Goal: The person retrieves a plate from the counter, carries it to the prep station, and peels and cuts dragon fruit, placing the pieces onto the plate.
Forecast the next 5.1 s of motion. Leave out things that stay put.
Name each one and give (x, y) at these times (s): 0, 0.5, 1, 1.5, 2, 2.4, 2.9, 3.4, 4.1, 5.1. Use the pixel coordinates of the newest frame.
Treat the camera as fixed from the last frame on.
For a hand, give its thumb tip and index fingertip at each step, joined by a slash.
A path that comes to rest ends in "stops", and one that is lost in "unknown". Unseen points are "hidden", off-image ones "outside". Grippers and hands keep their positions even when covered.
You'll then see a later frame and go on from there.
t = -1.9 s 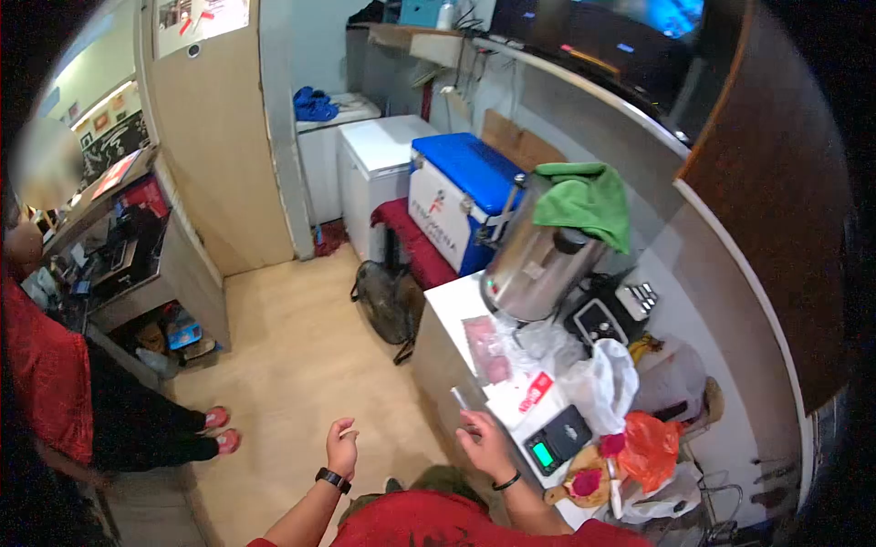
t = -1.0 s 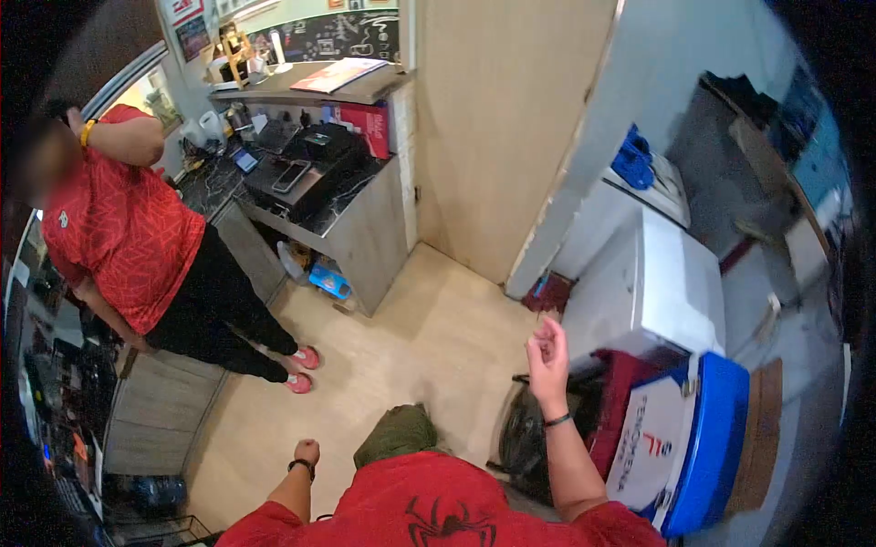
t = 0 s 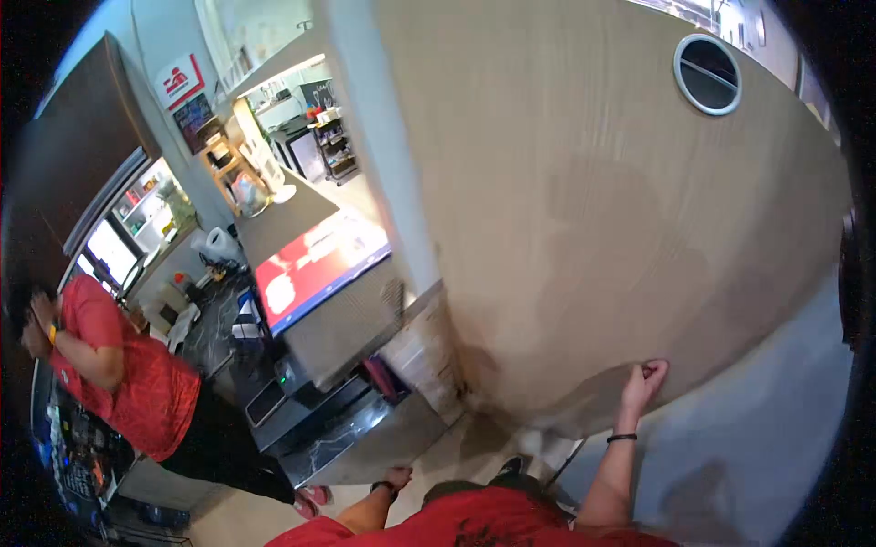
wooden swing door with one black side: (602, 212) (493, 158) (446, 141) (530, 230) (505, 242) hidden hidden hidden hidden hidden
left hand: (416, 462)/(416, 465) (487, 419)/(497, 409) (515, 275)/(525, 276) (512, 246)/(516, 249) (465, 215)/(465, 221) (416, 199)/(413, 205) (388, 174)/(386, 172) (327, 188)/(327, 191) (285, 177)/(286, 180) (250, 166)/(250, 168)
right hand: (639, 363)/(647, 360) (603, 240)/(598, 227) (571, 204)/(561, 196) (568, 194)/(563, 199) (485, 179)/(482, 183) (495, 177)/(494, 180) (399, 144)/(399, 147) (367, 147)/(368, 148) (311, 142)/(312, 144) (274, 139)/(274, 140)

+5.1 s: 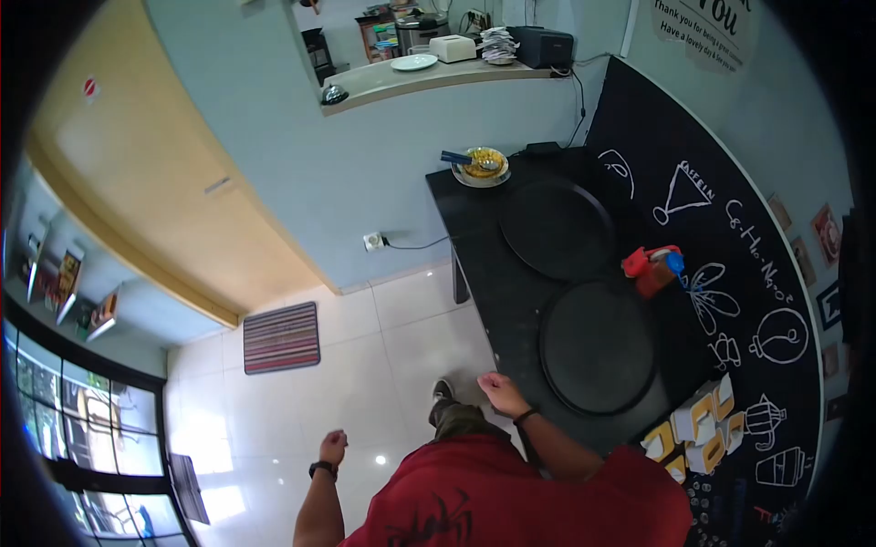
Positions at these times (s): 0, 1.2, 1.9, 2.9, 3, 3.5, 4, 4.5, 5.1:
round white plate: (413, 62) (411, 61) (450, 179) outside outside outside hidden outside hidden
left hand: (343, 435)/(344, 432) (327, 249)/(331, 254) (394, 254)/(395, 261) outside outside outside outside unknown
right hand: (484, 380)/(483, 382) (425, 59)/(427, 70) (471, 191)/(464, 212) outside outside outside unknown

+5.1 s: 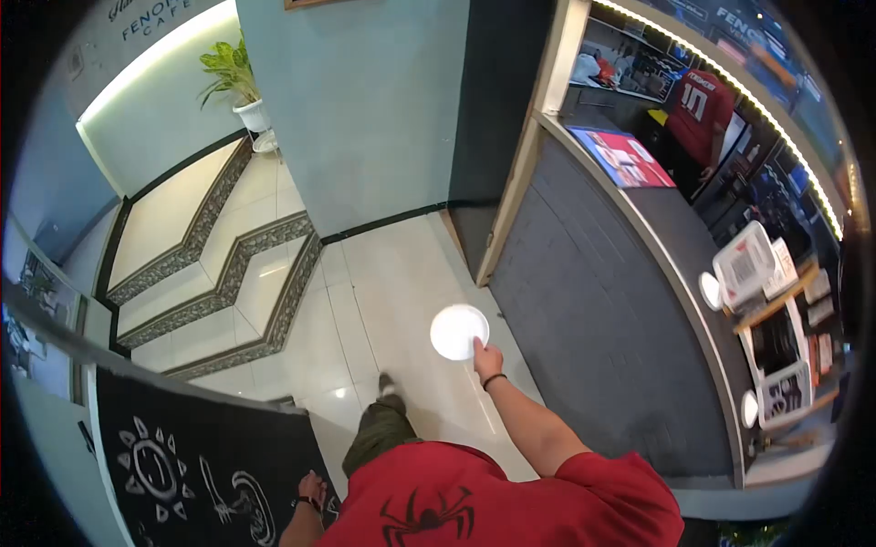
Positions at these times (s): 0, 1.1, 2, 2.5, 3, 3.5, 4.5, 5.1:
wooden swing door with one black side: (495, 123) (539, 56) (610, 79) (614, 62) stops
round white plate: (458, 332) (440, 132) (523, 117) (566, 132) (613, 157) (636, 166) (746, 246) (802, 327)
left hand: (312, 456)/(317, 456) (475, 73)/(481, 80) (552, 84)/(555, 93) (580, 84)/(582, 87) (564, 119)/(560, 120) (630, 151)/(629, 153) (717, 231)/(715, 234) (737, 265)/(735, 267)
right hand: (476, 340)/(476, 354) (454, 132)/(456, 141) (529, 115)/(524, 123) (570, 131)/(567, 137) (615, 155)/(608, 160) (634, 161)/(627, 162) (744, 239)/(739, 238) (801, 323)/(797, 320)

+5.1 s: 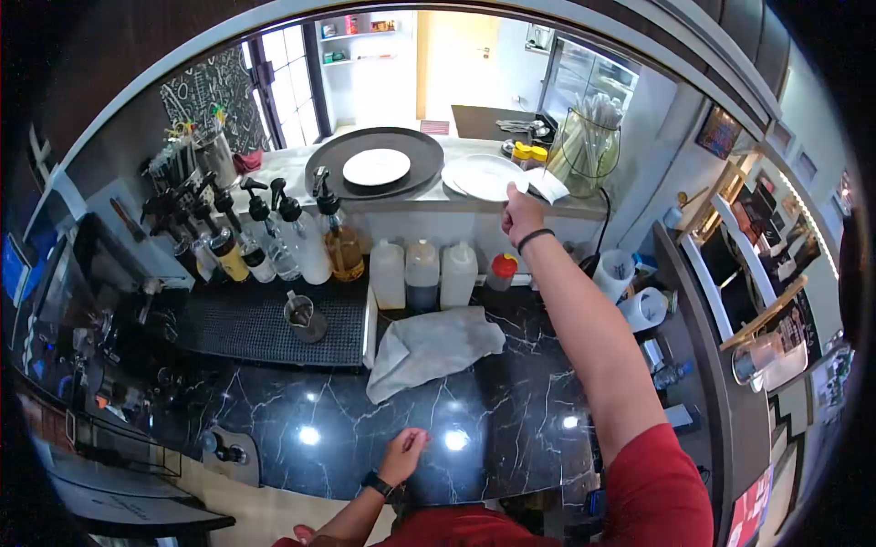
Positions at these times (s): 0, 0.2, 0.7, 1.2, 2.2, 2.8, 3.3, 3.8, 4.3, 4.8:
round white plate: (376, 167) (376, 167) (376, 167) (376, 167) (394, 164) (572, 540) hidden hidden hidden hidden
left hand: (423, 439)/(428, 437) (410, 426)/(415, 426) (409, 404)/(414, 404) (407, 408)/(412, 407) (393, 393)/(402, 394) (566, 493)/(576, 508) unknown
right hand: (515, 185)/(511, 203) (502, 177)/(497, 192) (501, 177)/(497, 194) (416, 187)/(421, 207) (402, 151)/(409, 177) outside unknown

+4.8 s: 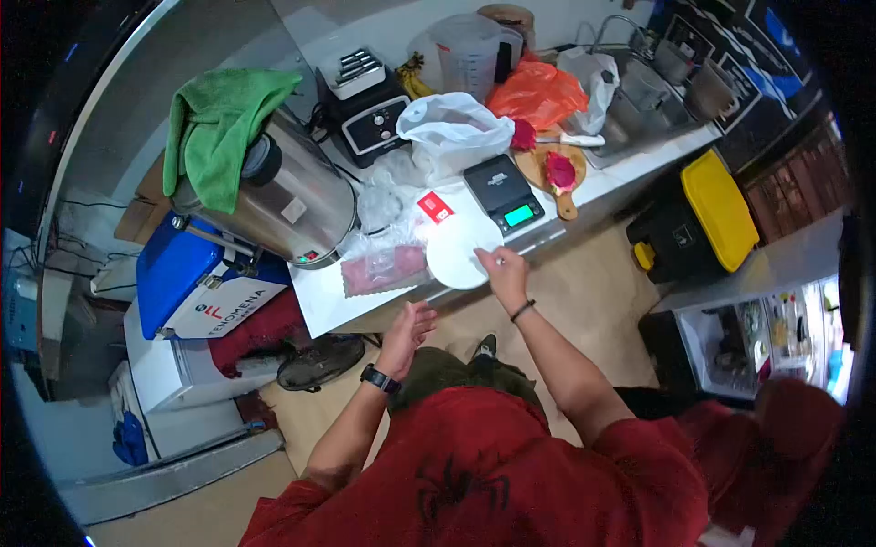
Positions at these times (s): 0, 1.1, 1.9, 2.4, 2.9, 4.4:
round white plate: (464, 252) (446, 211) stops
white plastic bag of fruit: (454, 134) (454, 134) (453, 110) (444, 102) stops
scored dragon fruit half: (560, 171) (560, 171) (560, 171) (560, 171) (560, 171) (512, 163)
left hand: (409, 307)/(428, 305) (441, 188)/(446, 189) (450, 91)/(449, 97) (424, 84)/(433, 94) (515, 172)/(515, 169) (503, 178)/(491, 174)
right hand: (480, 254)/(493, 269) (470, 200)/(476, 195) (471, 104)/(464, 94) (459, 101)/(454, 92) (596, 150)/(594, 144) (525, 146)/(515, 147)

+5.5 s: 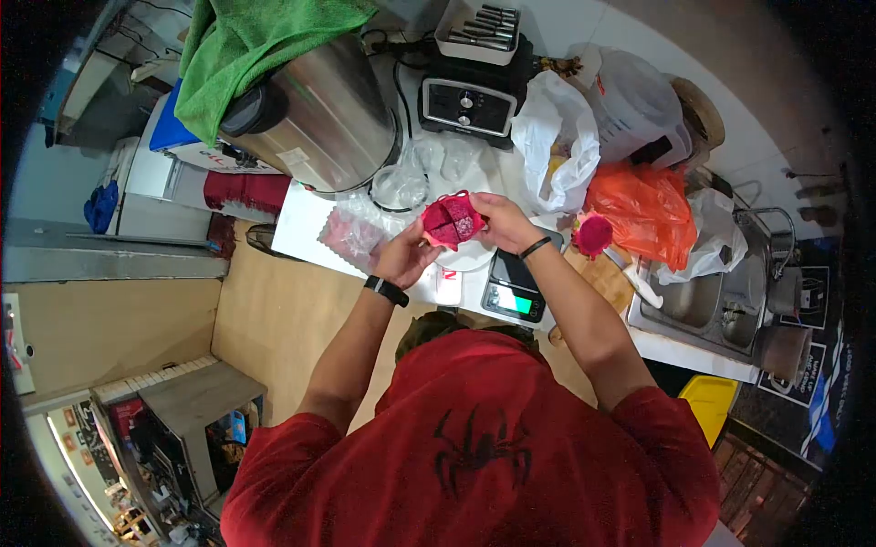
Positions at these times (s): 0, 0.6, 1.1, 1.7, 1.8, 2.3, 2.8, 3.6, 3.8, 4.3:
right hand: (473, 196)/(462, 201) (452, 211)/(463, 185) (441, 233)/(451, 192) (441, 231)/(450, 187) (441, 230)/(453, 186) (452, 232)/(459, 189) (465, 238)/(469, 202) (474, 206)/(462, 210) stops

